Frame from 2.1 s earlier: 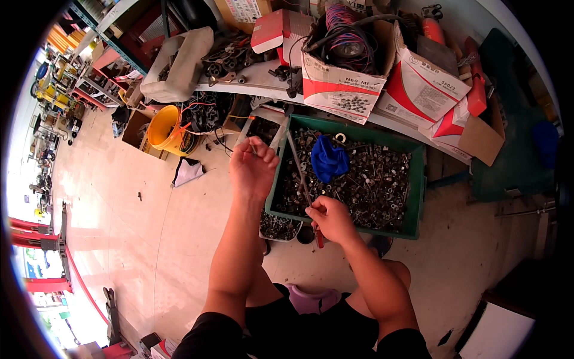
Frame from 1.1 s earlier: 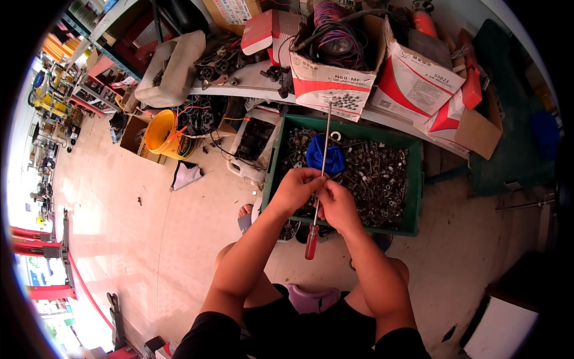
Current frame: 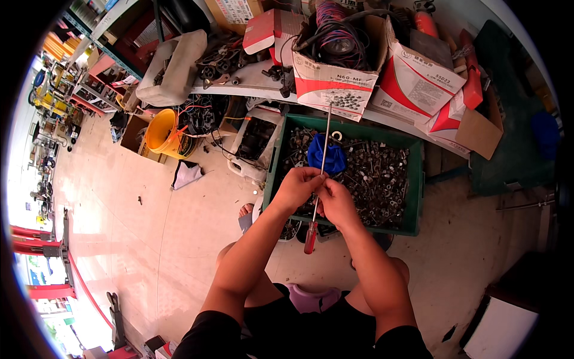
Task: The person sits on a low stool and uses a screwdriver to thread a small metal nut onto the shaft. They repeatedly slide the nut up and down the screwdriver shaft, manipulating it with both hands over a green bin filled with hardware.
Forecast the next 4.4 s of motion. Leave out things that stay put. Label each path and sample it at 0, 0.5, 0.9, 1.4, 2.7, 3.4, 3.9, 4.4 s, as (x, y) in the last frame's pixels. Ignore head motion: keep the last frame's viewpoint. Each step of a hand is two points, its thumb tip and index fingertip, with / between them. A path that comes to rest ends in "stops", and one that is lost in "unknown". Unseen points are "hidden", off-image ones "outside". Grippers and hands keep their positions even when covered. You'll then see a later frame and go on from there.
left hand: (326, 177)/(329, 178) (325, 176)/(325, 181) (326, 176)/(323, 182) (319, 174)/(320, 184) (324, 181)/(318, 187) (324, 182)/(316, 188) (319, 182)/(321, 188) (325, 185)/(313, 186)
right hand: (317, 183)/(314, 192) (317, 184)/(315, 192) (315, 186)/(319, 194) (312, 197)/(309, 203) (310, 197)/(319, 205) (309, 200)/(318, 208) (312, 197)/(308, 204) (310, 200)/(313, 203)

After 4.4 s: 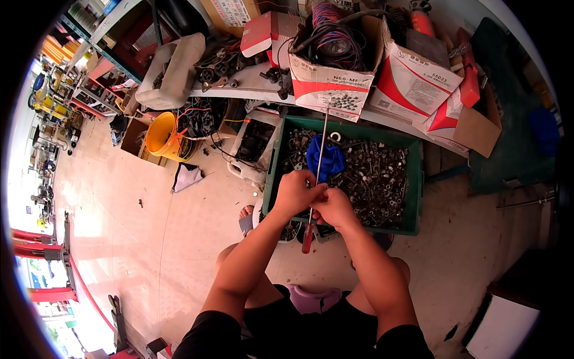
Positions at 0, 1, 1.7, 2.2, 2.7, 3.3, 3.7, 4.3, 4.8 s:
long screwdriver with red handle: (317, 181) (317, 179) (316, 179) (318, 181) (318, 181) (305, 182) (286, 199) (317, 184) (322, 183)
left hand: (323, 185)/(312, 187) (320, 181)/(316, 188) (318, 180)/(313, 184) (319, 181)/(315, 184) (319, 182)/(316, 184) (300, 152)/(306, 157) (247, 137)/(263, 140) (270, 152)/(275, 155) (322, 174)/(323, 177)
right hand: (309, 201)/(312, 204) (311, 194)/(308, 203) (311, 193)/(309, 199) (313, 193)/(313, 199) (312, 196)/(313, 200) (303, 209)/(308, 212) (297, 225)/(304, 225) (312, 196)/(315, 202) (317, 191)/(319, 199)

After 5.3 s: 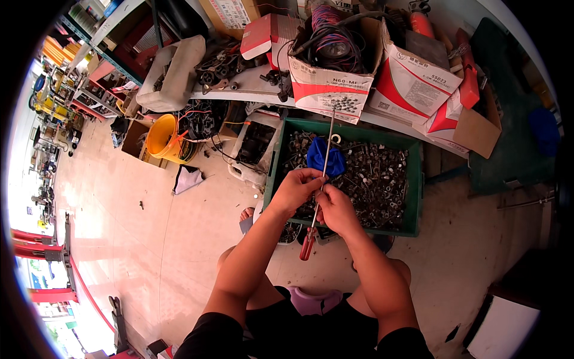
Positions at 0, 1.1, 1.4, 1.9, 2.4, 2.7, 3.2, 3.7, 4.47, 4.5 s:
left hand: (324, 178)/(325, 179) (324, 178)/(324, 180) (327, 185)/(320, 187) (322, 183)/(321, 189) (326, 186)/(317, 189) stops

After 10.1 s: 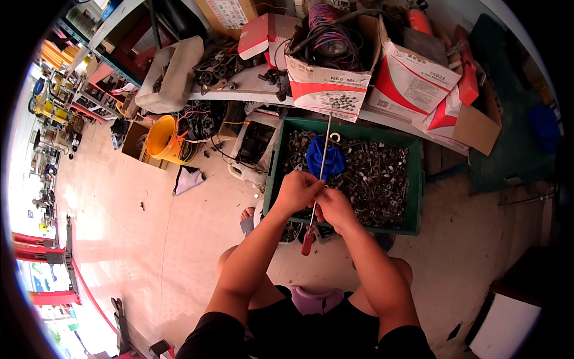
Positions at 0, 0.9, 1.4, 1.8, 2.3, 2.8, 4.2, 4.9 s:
long screwdriver with red handle: (319, 183) (320, 181) (321, 181) (320, 184) (300, 190) (306, 193) (325, 181) (327, 182)
left hand: (322, 183)/(318, 190) (323, 181)/(317, 185) (322, 180)/(318, 183) (322, 180)/(317, 184) (270, 138)/(284, 134) (258, 145)/(267, 150) (330, 176)/(335, 178) (330, 179)/(326, 185)
right hand: (315, 191)/(311, 202) (313, 190)/(313, 197) (316, 188)/(314, 198) (314, 194)/(314, 200) (306, 213)/(310, 216) (309, 211)/(313, 216) (323, 184)/(322, 193) (321, 186)/(324, 192)

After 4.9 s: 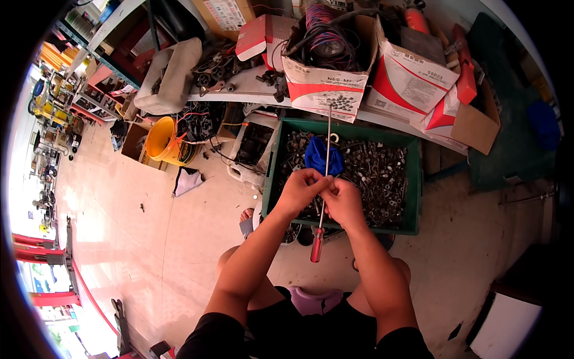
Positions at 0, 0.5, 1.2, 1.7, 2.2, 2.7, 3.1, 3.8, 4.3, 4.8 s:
right hand: (319, 187)/(323, 193) (319, 189)/(329, 192) (321, 197)/(318, 205) (316, 197)/(322, 206) (318, 198)/(317, 205) (316, 196)/(316, 203) (314, 198)/(317, 204) (314, 197)/(311, 205) stops

